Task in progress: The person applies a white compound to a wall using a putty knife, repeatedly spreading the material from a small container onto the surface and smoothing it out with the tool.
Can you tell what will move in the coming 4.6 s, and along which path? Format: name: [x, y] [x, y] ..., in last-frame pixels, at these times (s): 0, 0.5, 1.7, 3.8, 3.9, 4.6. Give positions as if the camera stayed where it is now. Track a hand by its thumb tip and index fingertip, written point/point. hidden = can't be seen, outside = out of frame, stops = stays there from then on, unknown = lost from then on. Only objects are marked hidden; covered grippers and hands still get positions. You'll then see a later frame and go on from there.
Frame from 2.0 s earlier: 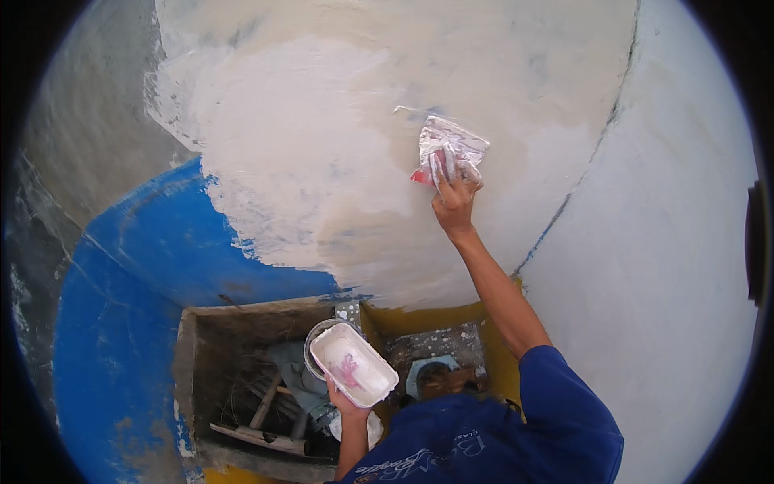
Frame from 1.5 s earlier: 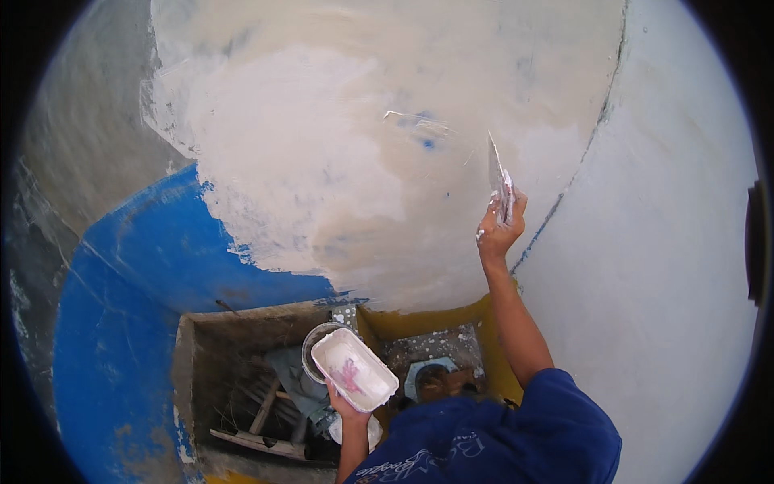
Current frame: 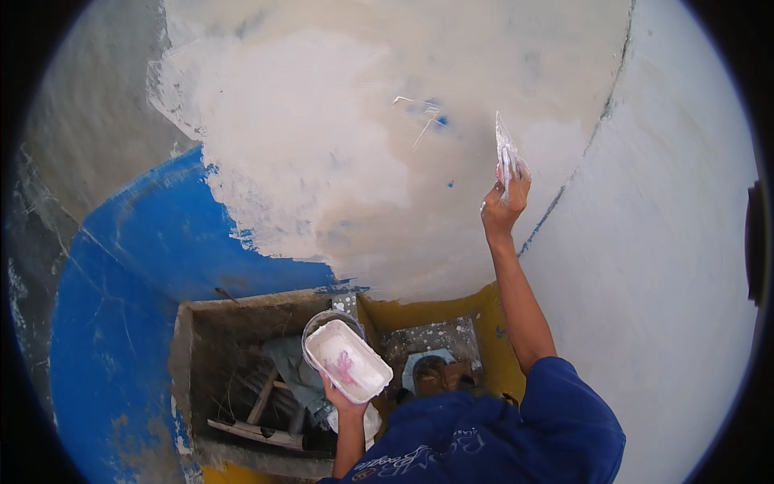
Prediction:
putty knife with red handle: [505, 154] [465, 147] [476, 104] [421, 184] [415, 195] [405, 170]
right hand: [493, 191]/[495, 161] [468, 189]/[462, 158] [485, 141]/[482, 112] [421, 221]/[413, 192] [415, 230]/[406, 202] [421, 207]/[405, 174]

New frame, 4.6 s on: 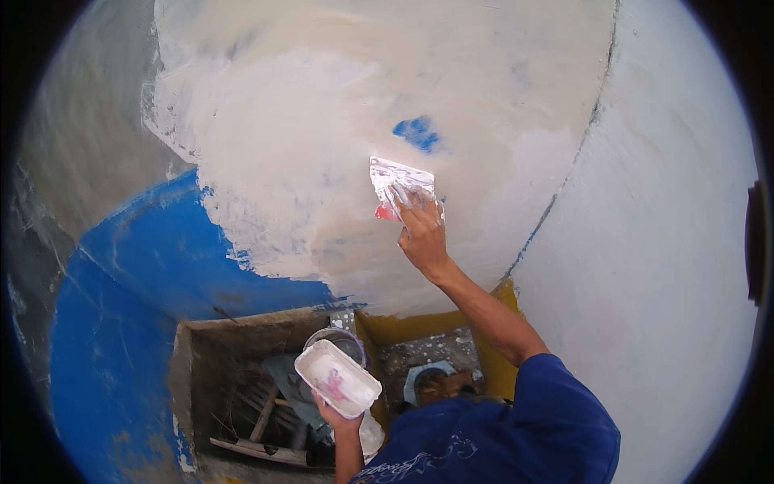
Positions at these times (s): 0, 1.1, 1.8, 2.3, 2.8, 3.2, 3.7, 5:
putty knife with red handle: [400, 188] [416, 222] [465, 148] [439, 156] [450, 166] [469, 147] [396, 187] [417, 194]
right hand: [417, 223]/[400, 192] [426, 255]/[414, 229] [466, 183]/[462, 151] [435, 201]/[429, 165] [458, 198]/[453, 175] [457, 186]/[460, 150] [397, 226]/[388, 196] [427, 232]/[414, 203]

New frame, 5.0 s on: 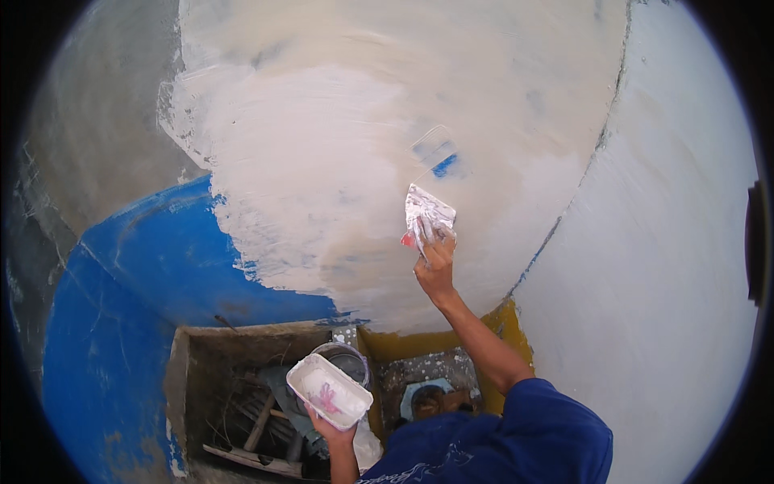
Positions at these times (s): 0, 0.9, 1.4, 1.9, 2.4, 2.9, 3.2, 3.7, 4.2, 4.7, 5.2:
putty knife with red handle: [427, 214] [503, 164] [454, 174] [482, 156] [415, 186] [409, 213] [433, 181] [448, 156] [452, 175] [467, 200] [401, 229]
right hand: [435, 252]/[424, 223] [491, 201]/[492, 171] [439, 219]/[442, 187] [466, 202]/[464, 168] [408, 236]/[406, 200] [407, 252]/[400, 222] [420, 222]/[415, 191] [435, 203]/[436, 165] [426, 221]/[427, 187] [461, 232]/[459, 206] [410, 265]/[396, 240]

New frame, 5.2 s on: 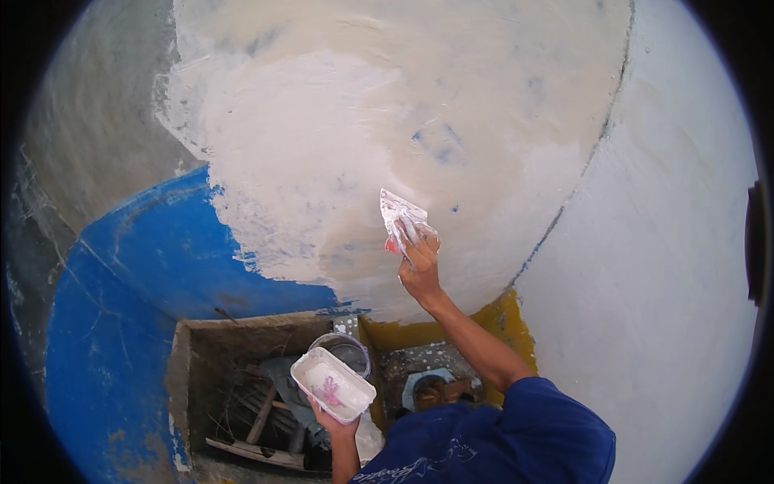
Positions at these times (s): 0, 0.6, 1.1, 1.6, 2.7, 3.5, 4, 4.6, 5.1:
putty knife with red handle: [402, 218] [383, 200] [408, 200] [414, 185] [481, 182] [400, 198] [407, 160] [467, 191] [409, 212]
right hand: [411, 254]/[396, 228] [393, 241]/[377, 208] [415, 240]/[404, 208] [422, 224]/[409, 191] [459, 213]/[474, 178] [403, 236]/[392, 205] [398, 210]/[390, 171] [454, 226]/[457, 194] [416, 249]/[401, 222]

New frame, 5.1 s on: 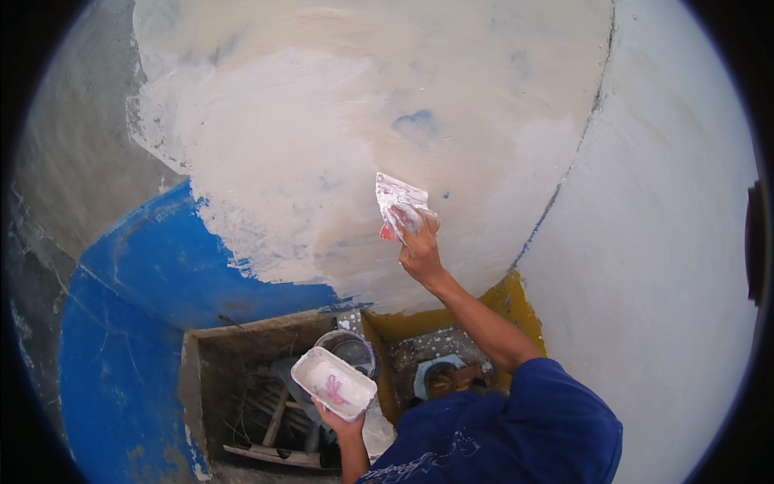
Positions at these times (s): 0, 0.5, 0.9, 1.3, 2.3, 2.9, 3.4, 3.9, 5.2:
putty knife with red handle: [399, 203] [435, 203] [442, 147] [418, 201] [478, 142] [391, 345] [381, 350] [381, 363] [395, 368]
rectangular plastic tub of white compound: [333, 384] [335, 384] [338, 386] [334, 389] [344, 381] [359, 367] [362, 374] [384, 372] [389, 374]
right hand: [410, 240]/[392, 215] [440, 236]/[425, 214] [449, 188]/[430, 158] [428, 233]/[407, 212] [484, 173]/[481, 150] [398, 353]/[392, 335] [387, 359]/[381, 346] [393, 368]/[382, 350] [409, 379]/[398, 364]

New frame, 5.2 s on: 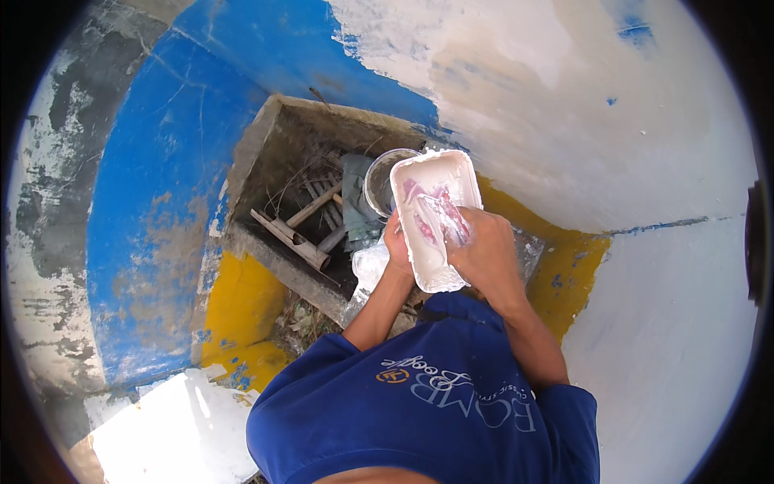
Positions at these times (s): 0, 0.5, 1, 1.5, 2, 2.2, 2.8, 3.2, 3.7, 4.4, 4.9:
putty knife with red handle: [446, 218] [485, 221] [667, 106] [623, 55] [700, 91] [646, 52] [567, 75] [692, 127] [624, 68] [680, 125] [629, 61]
rectangular plastic tub of white compound: [438, 220] [441, 206] [423, 213] [413, 207] [421, 212] [420, 212] [409, 209] [405, 211] [398, 210] stops
left hand: [394, 209]/[420, 184] [403, 201]/[432, 189] [385, 203]/[414, 187] [375, 200]/[403, 183] [383, 203]/[408, 186] [382, 205]/[408, 187] [372, 202]/[399, 185] [367, 204]/[395, 188] [362, 204]/[390, 188] stops
right hand: [451, 239]/[452, 216] [501, 216]/[498, 210] [654, 130]/[658, 118] [584, 77]/[601, 47] [671, 115]/[693, 94] [618, 80]/[637, 52] [560, 102]/[573, 78] [661, 144]/[681, 127] [580, 92]/[600, 66] [647, 143]/[670, 124] [577, 83]/[599, 54]

